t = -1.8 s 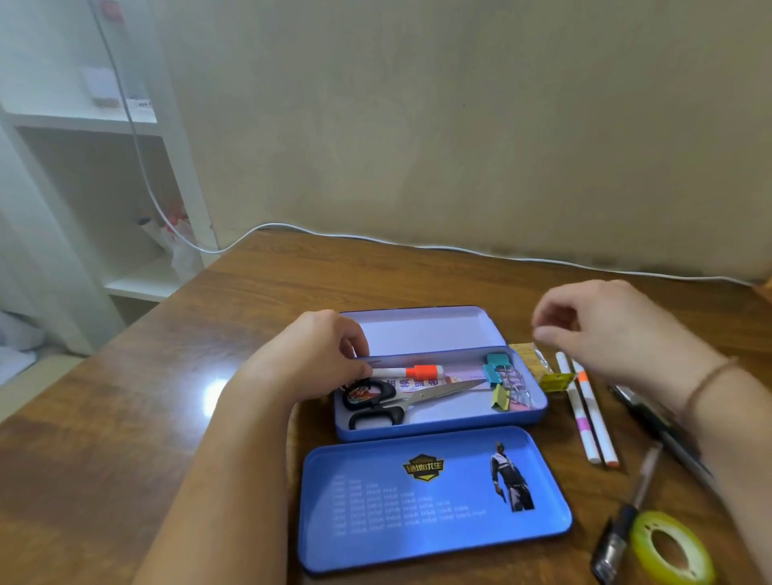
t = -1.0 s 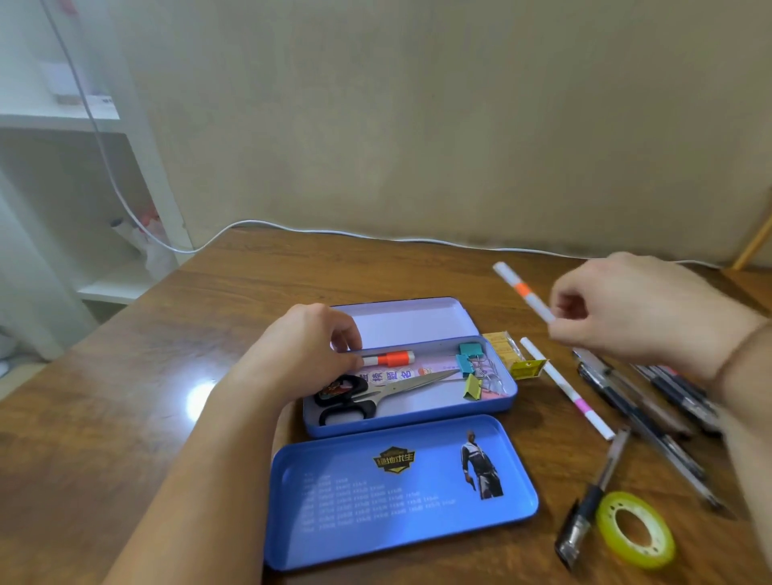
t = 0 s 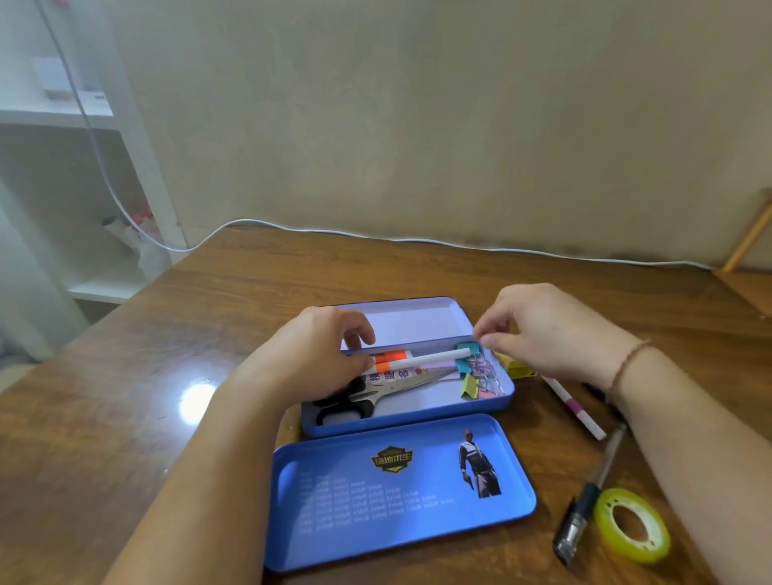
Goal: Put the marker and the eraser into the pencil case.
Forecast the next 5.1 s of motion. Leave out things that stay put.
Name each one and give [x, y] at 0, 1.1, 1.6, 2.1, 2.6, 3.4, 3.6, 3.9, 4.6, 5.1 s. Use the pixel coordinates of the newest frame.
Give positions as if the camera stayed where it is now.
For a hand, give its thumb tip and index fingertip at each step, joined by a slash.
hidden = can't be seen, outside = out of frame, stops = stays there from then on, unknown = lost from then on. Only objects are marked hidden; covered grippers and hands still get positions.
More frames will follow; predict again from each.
white marker with pink band: [572, 404] [572, 404] [568, 389] [391, 361] [405, 366] [399, 365] [397, 365] [423, 340] [395, 361] [401, 362]
left hand: [372, 357]/[374, 343] [382, 385]/[385, 341] [392, 402]/[394, 388] [336, 330]/[353, 335] [376, 370]/[376, 372] [350, 360]/[358, 367] [348, 361]/[356, 362] [355, 363]/[360, 366] [353, 354]/[355, 357] [367, 358]/[364, 360]
right hand: [478, 337]/[468, 341] [466, 365]/[451, 355] [545, 397]/[574, 394] [419, 343]/[417, 339] [424, 355]/[425, 336] [429, 361]/[425, 355] [427, 361]/[422, 359] [460, 323]/[451, 324] [420, 354]/[418, 350] [419, 373]/[430, 363]

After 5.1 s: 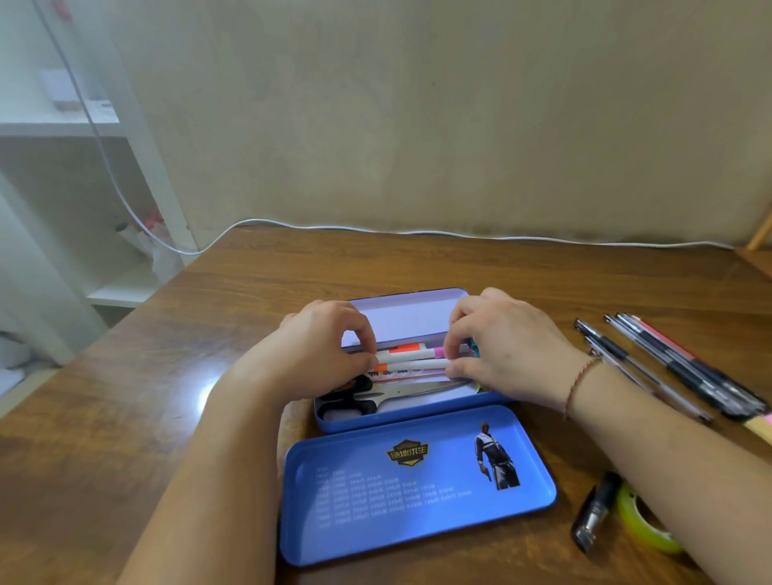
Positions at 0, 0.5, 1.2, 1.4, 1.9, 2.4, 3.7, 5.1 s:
white marker with orange band: [415, 365] [415, 365] [415, 365] [415, 365] [401, 360] [428, 356] [410, 358] [410, 358]
white marker with orange cap: [390, 350] [390, 350] [390, 350] [375, 355] [406, 298] [494, 228] [438, 343] [418, 358]
left hand: [378, 353]/[375, 354] [380, 353]/[375, 360] [359, 351]/[357, 347] [352, 352]/[357, 348] [368, 350]/[366, 343] [390, 360]/[371, 357] [387, 354]/[372, 355] [425, 378]/[415, 346]
right hand: [432, 366]/[442, 355] [445, 351]/[454, 349] [417, 340]/[428, 343] [406, 334]/[424, 355] [439, 257]/[446, 271] [540, 188]/[542, 209] [464, 303]/[473, 325] [771, 448]/outside

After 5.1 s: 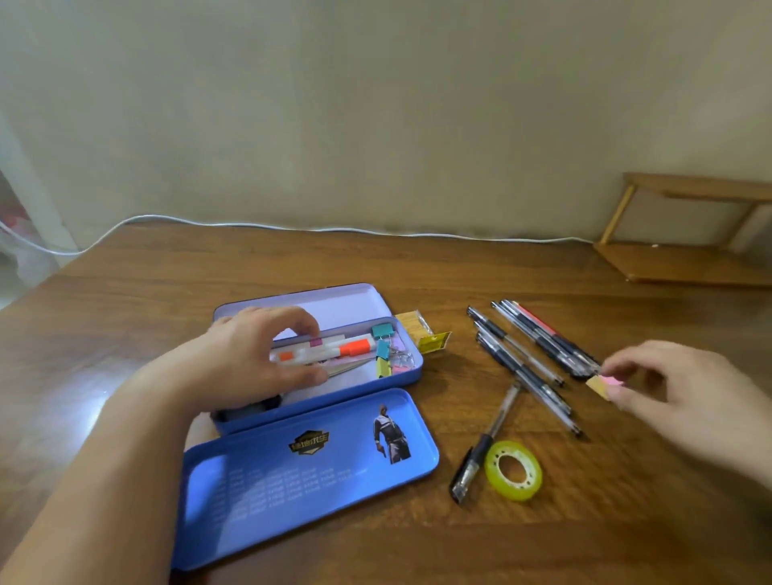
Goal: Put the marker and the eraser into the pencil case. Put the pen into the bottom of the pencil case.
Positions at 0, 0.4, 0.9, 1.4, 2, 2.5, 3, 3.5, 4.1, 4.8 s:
yellow eraser in plastic wrapper: [420, 330] [416, 330] [416, 315] [345, 351] [340, 367] [313, 385] [358, 359] stops
blue pencil case tray: [308, 474] [308, 474] [308, 474] [308, 474] [308, 474] [308, 474] [308, 474] [308, 474] [308, 474] [363, 456]
black gel pen: [485, 444] [485, 444] [485, 444] [485, 444] [485, 444] [485, 444] [485, 444] [494, 357] [465, 380] [413, 426]
left hand: [326, 369]/[318, 339] [331, 367]/[325, 346] [306, 343]/[315, 337] [292, 338]/[303, 334] [296, 346]/[309, 337] [305, 426]/[321, 339] [321, 402]/[331, 328] [413, 380]/[416, 330] [449, 389]/[460, 373] [249, 462]/[249, 453]
right hand: [595, 398]/[599, 389] [417, 343]/[410, 316] [422, 341]/[435, 341] [364, 313]/[353, 289] [359, 331]/[347, 335] [313, 392]/[309, 385] [484, 380]/[470, 379] [488, 369]/[486, 364] [475, 357]/[465, 332] [462, 398]/[448, 382]

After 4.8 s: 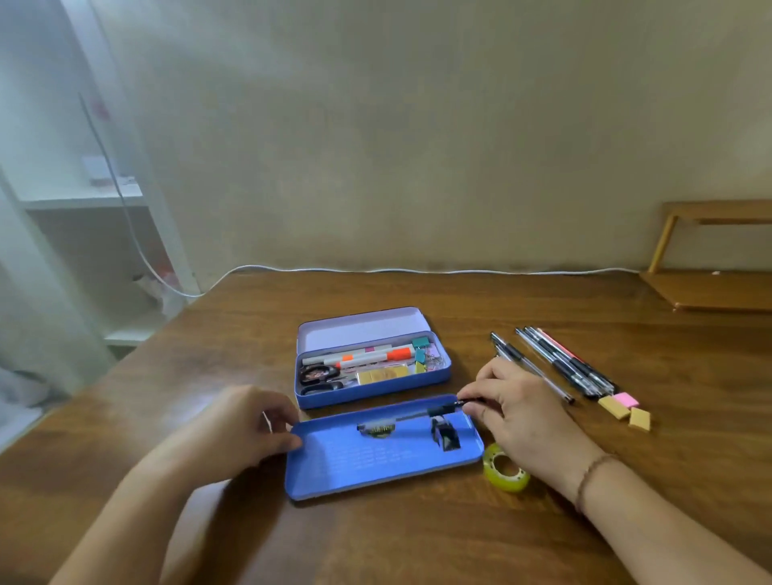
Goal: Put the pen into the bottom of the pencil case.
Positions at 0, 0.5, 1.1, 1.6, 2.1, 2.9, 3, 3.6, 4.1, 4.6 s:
blue pencil case tray: [384, 447] [445, 455] [456, 452] [460, 443] stops
black gel pen: [414, 416] [447, 410] stops
black gel pen: [519, 375] [519, 375] [519, 375] [536, 375] [541, 356] [442, 418] [440, 415] stops
black gel pen: [533, 396] [533, 396] [533, 396] [533, 396] [533, 396] [533, 396] [533, 396] [535, 379] [475, 422] [444, 422]
yellow tape roll: [507, 468] [586, 517] [595, 508] stops
left hand: [297, 438]/[297, 430] [418, 426]/[399, 412] [423, 429]/[422, 411] [424, 423]/[424, 407] [428, 424]/[424, 407] [420, 426]/[426, 413] [416, 424]/[420, 415] [417, 426]/[421, 415] [415, 427]/[420, 416] [424, 434]/[421, 416]
right hand: [462, 401]/[451, 389] [454, 400]/[452, 392] [522, 389]/[535, 397] [547, 417]/[550, 409] [545, 361]/[558, 381] [454, 426]/[463, 422] [460, 405]/[476, 399] [534, 380]/[549, 384] [494, 429]/[492, 414] [465, 398]/[473, 380]

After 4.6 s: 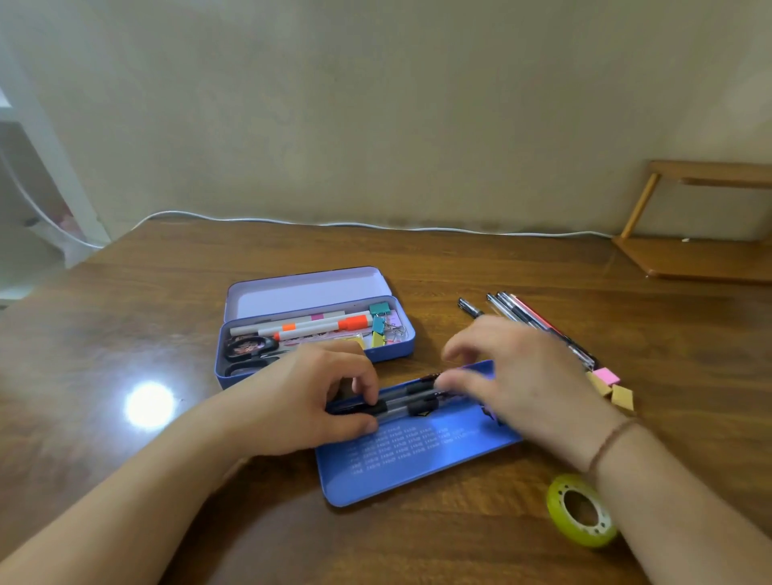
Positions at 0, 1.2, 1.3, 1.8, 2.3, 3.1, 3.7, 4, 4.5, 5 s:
black gel pen: [472, 310] [404, 419] [402, 425] [399, 424] [403, 422] [393, 419] stops
black gel pen: [528, 335] [528, 335] [528, 335] [528, 335] [525, 328] [422, 438] [410, 429] [410, 429] [409, 430] [401, 426]
black gel pen: [525, 330] [525, 330] [525, 330] [525, 330] [525, 330] [525, 330] [525, 330] [531, 328] [470, 333] [385, 452]
left hand: [381, 425]/[378, 403] [374, 432]/[373, 401] [373, 437]/[374, 403] [374, 445]/[377, 404] [389, 443]/[387, 396] [352, 373]/[375, 382] [384, 447]/[389, 396] [388, 438]/[391, 395] [380, 433]/[395, 419] [356, 409]/[376, 414]
right hand: [433, 380]/[442, 357] [434, 418]/[440, 410] [446, 409]/[448, 406] [429, 400]/[426, 386] [524, 344]/[537, 344] [464, 410]/[459, 410] [485, 348]/[496, 343] [540, 343]/[553, 340] [513, 341]/[513, 342] [442, 444]/[441, 428]

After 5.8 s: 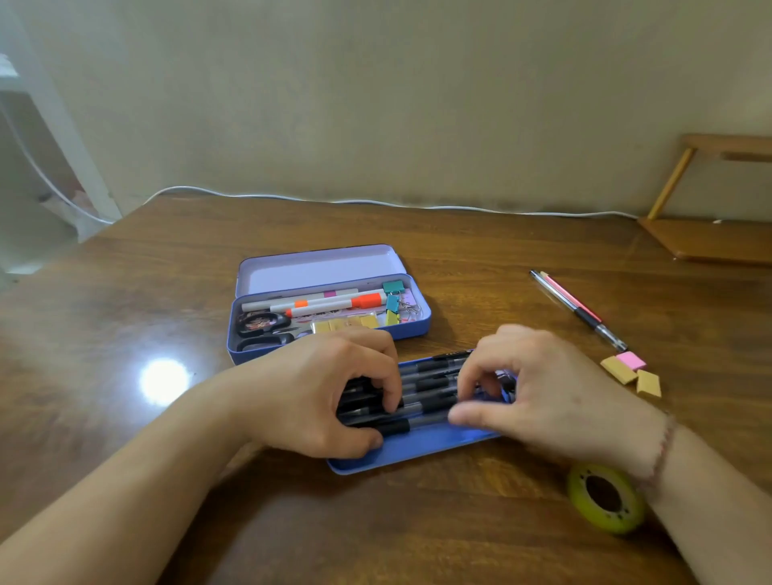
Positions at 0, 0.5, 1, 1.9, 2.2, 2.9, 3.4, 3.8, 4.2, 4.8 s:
black gel pen: [579, 310] [580, 303] [522, 284] [466, 424] [456, 416] [414, 425] [416, 431] [416, 434] [415, 428] [417, 422]
left hand: [384, 443]/[394, 413] [401, 436]/[398, 407] [402, 426]/[390, 416] [379, 430]/[367, 411] [380, 428]/[365, 409] [349, 419]/[349, 409] [355, 422]/[386, 406] [364, 430]/[389, 412] [366, 433]/[378, 411] [389, 455]/[416, 366]
right hand: [450, 414]/[462, 397] [580, 318]/[597, 316] [554, 306]/[557, 303] [513, 419]/[499, 401] [502, 415]/[490, 402] [461, 425]/[460, 419] [462, 432]/[456, 412] [459, 436]/[451, 418] [457, 428]/[454, 409] [546, 308]/[556, 309]

